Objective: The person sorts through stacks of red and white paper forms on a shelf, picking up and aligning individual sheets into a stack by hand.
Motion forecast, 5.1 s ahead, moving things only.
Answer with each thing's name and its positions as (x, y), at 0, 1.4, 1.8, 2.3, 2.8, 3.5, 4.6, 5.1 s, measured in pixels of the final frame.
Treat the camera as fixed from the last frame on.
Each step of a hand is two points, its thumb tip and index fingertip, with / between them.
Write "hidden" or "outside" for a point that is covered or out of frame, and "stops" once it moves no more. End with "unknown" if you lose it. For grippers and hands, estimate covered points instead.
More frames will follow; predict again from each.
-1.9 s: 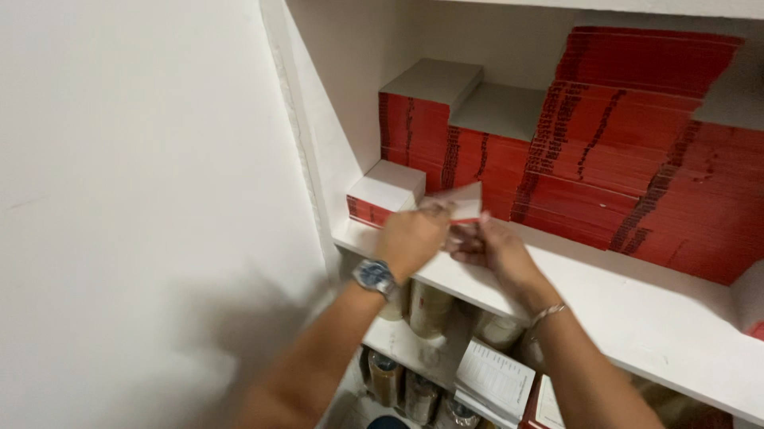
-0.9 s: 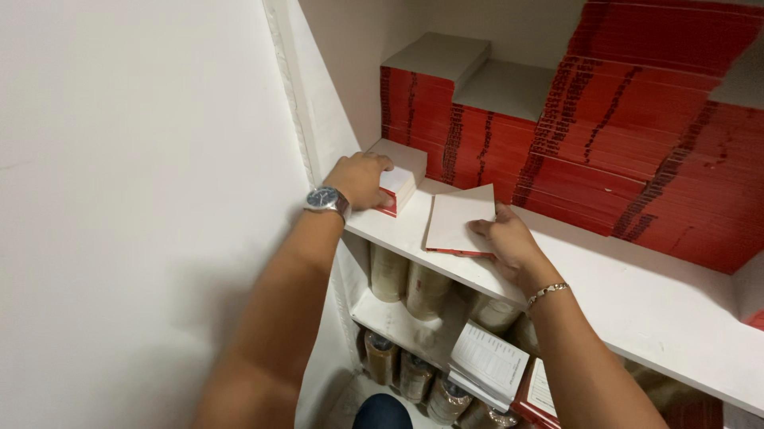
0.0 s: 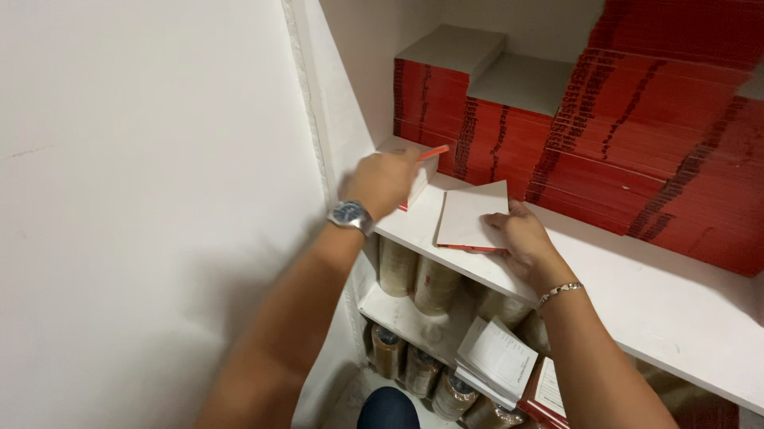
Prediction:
small white pad with red spine: (415, 154) (472, 217) (471, 218) (472, 220) hidden hidden hidden hidden
small white pad with red spine: hidden (402, 163) (402, 161) (430, 178) (473, 213) (472, 213) (472, 215) hidden
small white pad with red spine: hidden hidden hidden (391, 166) (391, 166) (400, 166) (417, 169) (470, 209)
left hand: (418, 171)/(410, 174) (388, 192)/(395, 179) (384, 184)/(395, 178) (411, 205)/(427, 199) (462, 249)/(480, 238) (390, 194)/(397, 178) (405, 194)/(411, 195) (467, 244)/(478, 227)
right hand: (483, 223)/(487, 209) (487, 222)/(495, 208) (488, 223)/(493, 211) (491, 220)/(493, 211) (481, 212)/(489, 210) (479, 218)/(488, 212) (483, 217)/(490, 212) (499, 191)/(491, 203)

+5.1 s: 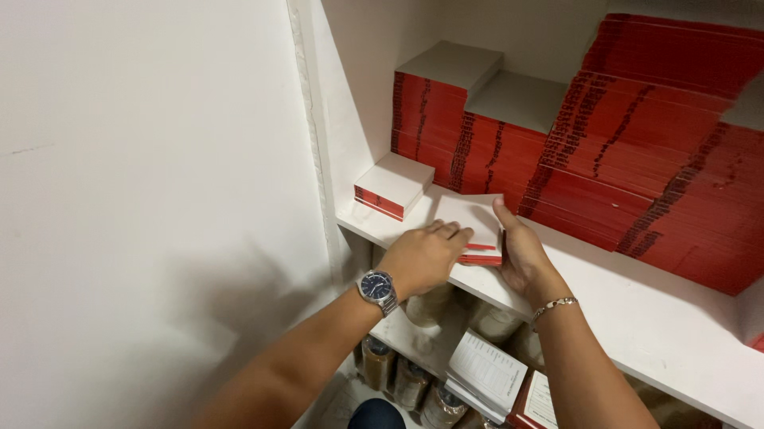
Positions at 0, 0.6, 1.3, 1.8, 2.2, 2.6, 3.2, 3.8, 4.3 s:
small white pad with red spine: (394, 180) (398, 179) (401, 175) (421, 184) (469, 221) (472, 223) (471, 224) (471, 225) hidden
small white pad with red spine: hidden hidden hidden (388, 181) (388, 181) (388, 181) (399, 179) (408, 180) (451, 204)
left hand: (462, 255)/(473, 239) (381, 210)/(392, 189) (385, 196)/(387, 197) (414, 207)/(419, 203) (459, 254)/(461, 241) (404, 215)/(417, 202) (383, 205)/(387, 198) (403, 191)/(395, 195) (450, 238)/(447, 236)
right hand: (495, 203)/(486, 215) (475, 226)/(486, 221) (476, 227)/(486, 221) (476, 225)/(487, 223) (484, 207)/(482, 216) (474, 226)/(485, 220) (472, 226)/(483, 221) (473, 227)/(483, 221) (491, 203)/(483, 218)

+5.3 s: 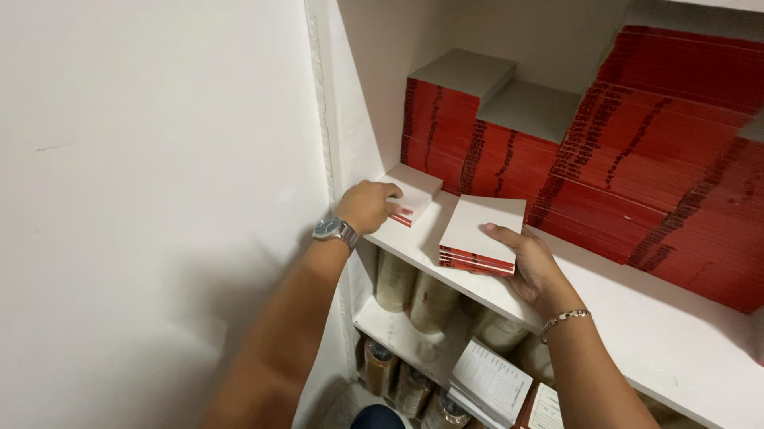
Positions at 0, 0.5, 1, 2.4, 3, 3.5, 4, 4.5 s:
bunch of white pads with red spines: (482, 235) (480, 234) (480, 235) (522, 250) (514, 242) (580, 265) outside outside
small white pad with red spine: (408, 189) (408, 183) (455, 194) hidden hidden hidden hidden hidden
left hand: (398, 212)/(399, 203) (384, 214)/(392, 198) (438, 212)/(437, 212) (491, 272)/(495, 229) (524, 291)/(487, 223) (528, 298)/(490, 230) outside outside
right hand: (483, 232)/(494, 228) (482, 231)/(492, 227) (497, 215)/(490, 227) (511, 272)/(538, 235) (506, 280)/(528, 197) (573, 313)/(603, 274) outside outside

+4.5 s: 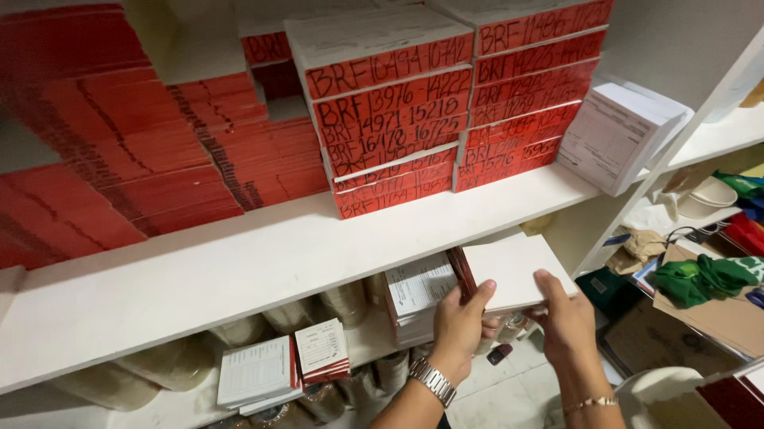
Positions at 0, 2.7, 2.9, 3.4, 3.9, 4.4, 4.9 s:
left hand: (495, 288)/(459, 291) (226, 379)/(226, 352) (41, 404)/(41, 386) outside outside outside outside
right hand: (542, 280)/(540, 278) (322, 392)/(314, 376) (171, 386)/(167, 378) outside outside outside outside

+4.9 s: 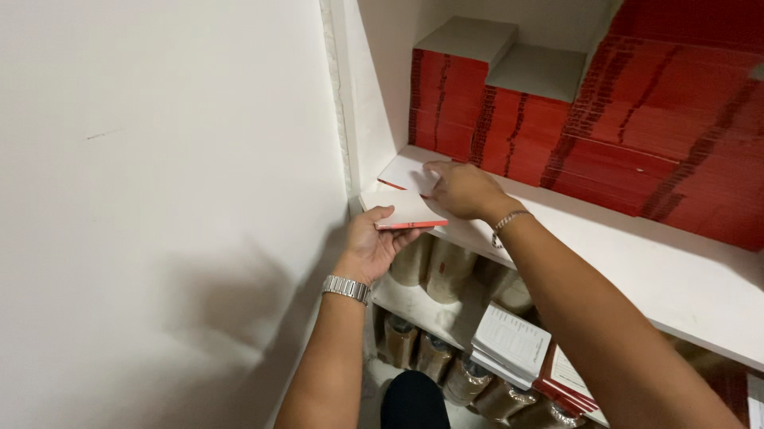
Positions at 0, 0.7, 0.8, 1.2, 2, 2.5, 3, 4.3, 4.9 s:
small white pad with red spine: (402, 209) (394, 210) (395, 209) (415, 217) (505, 212) (558, 224) outside outside hidden
small white pad with red spine: (412, 172) (412, 170) (420, 162) (412, 196) (507, 212) (568, 225) outside outside hidden
left hand: (394, 213)/(403, 219) (385, 206)/(395, 216) (387, 208)/(395, 217) (385, 177)/(412, 203) (484, 218)/(468, 190) (543, 245)/(553, 215) outside outside outside
right hand: (430, 199)/(429, 175) (418, 194)/(420, 185) (423, 190)/(426, 185) (451, 217)/(447, 204) (544, 225)/(547, 194) (596, 263)/(602, 245) outside outside unknown

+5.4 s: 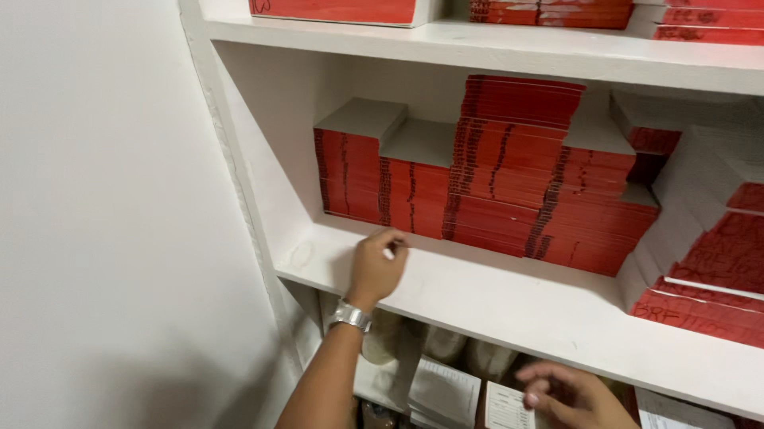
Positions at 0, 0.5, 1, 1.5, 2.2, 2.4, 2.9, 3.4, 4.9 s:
large grey booklet with red spine: (362, 118) (362, 118) (362, 118) (362, 116) (364, 111) (361, 113) (361, 144) (365, 272) (399, 284)
left hand: (403, 254)/(412, 251) (372, 243)/(370, 239) (372, 243)/(372, 243) (370, 245)/(372, 244) (371, 244)/(374, 245) (369, 243)/(372, 245) (331, 223)/(362, 224) (351, 280)/(344, 281) (363, 243)/(357, 224)
right hand: (531, 402)/(519, 385) (419, 270)/(417, 243) (376, 156)/(383, 133) (358, 139)/(377, 130) (366, 125)/(373, 123) (362, 127)/(373, 133) (373, 183)/(380, 186) (394, 316)/(389, 278) (424, 301)/(431, 282)

